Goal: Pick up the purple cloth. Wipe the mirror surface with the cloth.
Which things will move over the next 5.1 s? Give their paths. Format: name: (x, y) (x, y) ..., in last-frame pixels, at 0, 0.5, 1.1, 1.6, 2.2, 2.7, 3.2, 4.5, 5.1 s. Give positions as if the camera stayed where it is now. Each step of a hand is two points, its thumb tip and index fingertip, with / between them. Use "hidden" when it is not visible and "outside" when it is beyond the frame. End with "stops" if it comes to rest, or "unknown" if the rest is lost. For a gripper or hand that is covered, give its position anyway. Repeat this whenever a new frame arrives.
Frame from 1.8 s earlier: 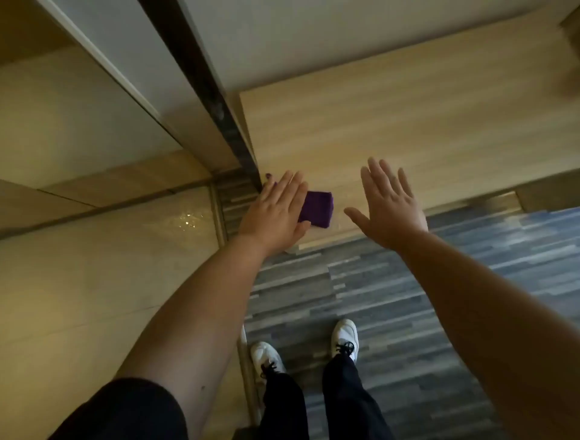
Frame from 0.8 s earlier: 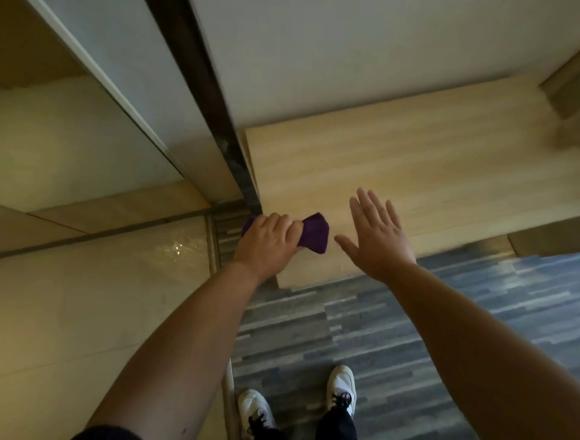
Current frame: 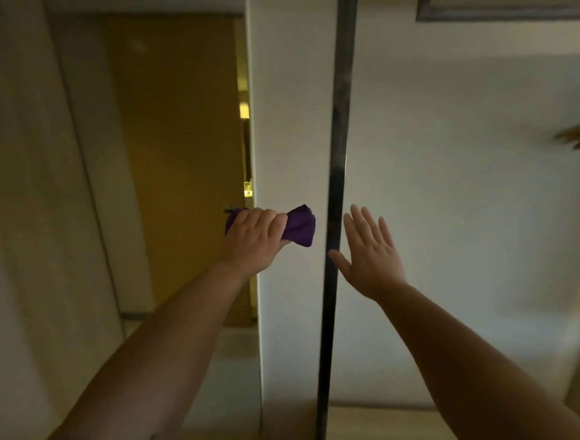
purple cloth: (273, 225) (178, 155) (107, 129) (97, 112) (71, 78) (64, 31) (72, 32) outside (129, 120)
left hand: (288, 233)/(276, 216) (196, 174)/(181, 142) (129, 141)/(110, 116) (114, 122)/(96, 101) (87, 88)/(70, 69) (80, 37)/(63, 20) (90, 42)/(76, 12) outside (145, 129)/(139, 107)
right hand: (331, 247)/(347, 210) (259, 173)/(281, 133) (185, 134)/(208, 103) (168, 113)/(179, 84) (157, 97)/(172, 71) (140, 90)/(156, 63) (145, 92)/(157, 65) (185, 84)/(194, 62) (186, 84)/(194, 64)

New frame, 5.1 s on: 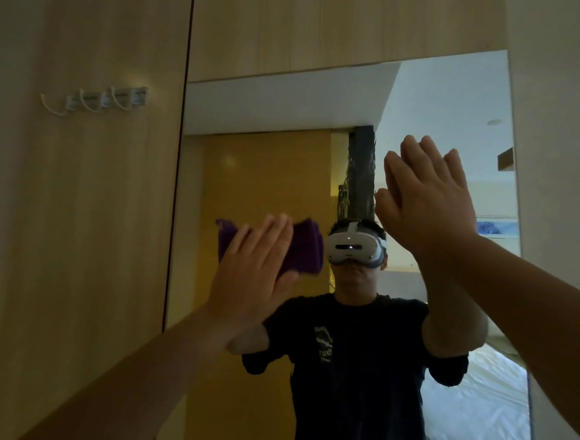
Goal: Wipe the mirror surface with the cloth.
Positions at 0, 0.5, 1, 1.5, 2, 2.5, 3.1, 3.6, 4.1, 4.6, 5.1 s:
purple cloth: (270, 248) (266, 292) (336, 64) (345, 149) (333, 270) (374, 109) (401, 109) (389, 275) (415, 181) (460, 67) (459, 267)
left hand: (295, 264)/(285, 225) (281, 301)/(282, 270) (356, 65)/(349, 34) (369, 161)/(362, 125) (354, 285)/(353, 252) (394, 109)/(388, 81) (427, 116)/(426, 79) (414, 295)/(413, 253) (429, 194)/(433, 158) (489, 72)/(484, 36) (493, 288)/(484, 246)
right hand: (384, 189)/(394, 158) (437, 189)/(446, 156) (437, 192)/(451, 156) (438, 191)/(448, 160) (444, 190)/(449, 170) (454, 200)/(459, 166) (466, 197)/(465, 163) (491, 185)/(491, 153) (544, 193)/(558, 157) stops

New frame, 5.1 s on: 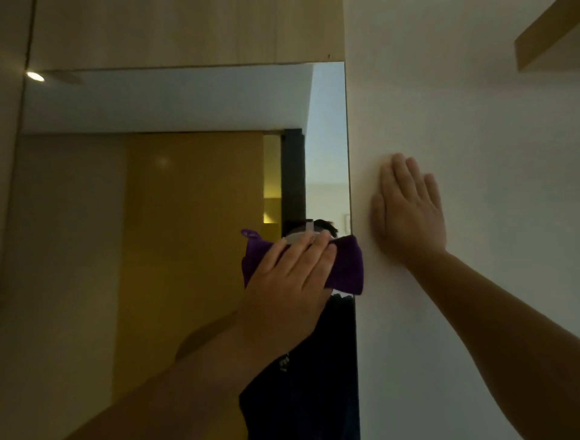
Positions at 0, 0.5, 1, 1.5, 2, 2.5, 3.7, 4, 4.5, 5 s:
purple cloth: (303, 264) (279, 303) (14, 355) (47, 233) (27, 422) outside outside outside (199, 205) (187, 418)
left hand: (328, 282)/(325, 243) (289, 300)/(296, 274) (26, 358)/(32, 322) (64, 243)/(66, 214) outside/(52, 397) outside/(42, 422) outside/(127, 429) outside/(125, 416) (219, 215)/(221, 181) outside/(215, 399)
right hand: (379, 193)/(391, 162) (371, 189)/(381, 163) (154, 335)/(180, 288) (163, 335)/(188, 290) (161, 336)/(191, 289) (173, 339)/(189, 288) (221, 329)/(243, 288) (262, 340)/(282, 291) (277, 338)/(298, 293) (278, 338)/(300, 294)

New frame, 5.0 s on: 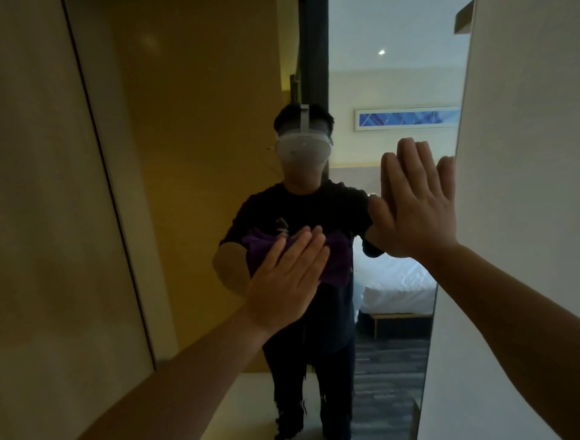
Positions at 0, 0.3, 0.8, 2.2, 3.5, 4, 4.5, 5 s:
purple cloth: (298, 258) (295, 290) (357, 66) (420, 42) (369, 302) (229, 326) (195, 316) (206, 336)
left hand: (316, 272)/(322, 243) (304, 296)/(318, 274) (376, 78)/(376, 37) (441, 57)/(446, 13) (370, 302)/(385, 283) (234, 326)/(247, 301) (201, 318)/(214, 296) (224, 337)/(217, 320)
right hand: (379, 191)/(396, 154) (402, 205)/(423, 161) (408, 214)/(420, 175) (469, 193)/(491, 157) (457, 223)/(468, 188) (336, 306)/(339, 262) (288, 325)/(294, 287) (301, 355)/(309, 324)

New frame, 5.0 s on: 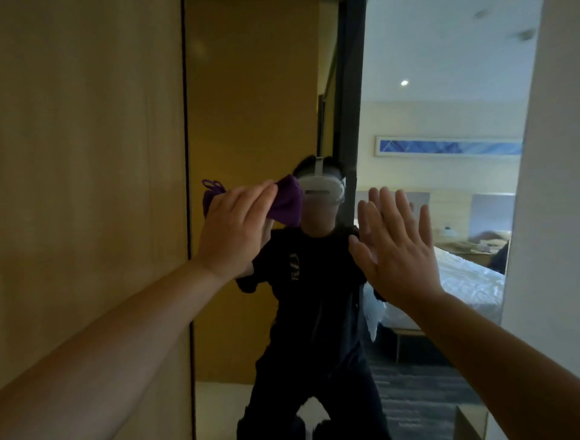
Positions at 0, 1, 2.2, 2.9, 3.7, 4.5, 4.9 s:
purple cloth: (254, 204) (243, 143) (295, 135) (283, 286) (357, 123) (352, 307) (350, 304)
left hand: (272, 213)/(269, 185) (262, 150)/(263, 111) (306, 143)/(310, 111) (300, 299)/(299, 266) (375, 129)/(378, 97) (371, 323)/(374, 292) (361, 311)/(370, 289)
right hand: (358, 238)/(370, 199) (359, 255)/(375, 216) (393, 252)/(410, 213) (392, 252)/(408, 213) (432, 276)/(444, 238) (432, 276)/(447, 239) (535, 258)/(544, 226)

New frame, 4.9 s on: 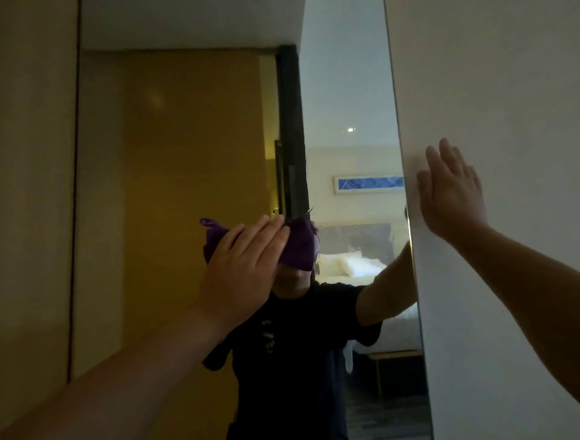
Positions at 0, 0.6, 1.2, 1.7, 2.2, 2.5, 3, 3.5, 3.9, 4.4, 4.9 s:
purple cloth: (260, 246) (327, 32) (352, 235) (334, 317) (164, 362) (118, 223) (115, 396) (120, 397) (190, 204) outside (225, 252)
left hand: (273, 255)/(279, 226) (343, 35)/(341, 7) (374, 251)/(373, 214) (336, 319)/(354, 300) (174, 356)/(183, 329) (135, 227)/(134, 197) (143, 411)/(140, 367) (134, 397)/(132, 362) (206, 209)/(207, 175) outside/(219, 412) (235, 258)/(236, 225)
right hand: (424, 171)/(431, 151) (419, 186)/(427, 159) (420, 186)/(427, 159) (405, 193)/(415, 168) (261, 303)/(272, 260) (262, 300)/(275, 257) (261, 300)/(273, 256) (268, 298)/(277, 253) (305, 295)/(315, 252) (303, 296)/(314, 254) (357, 298)/(363, 257)

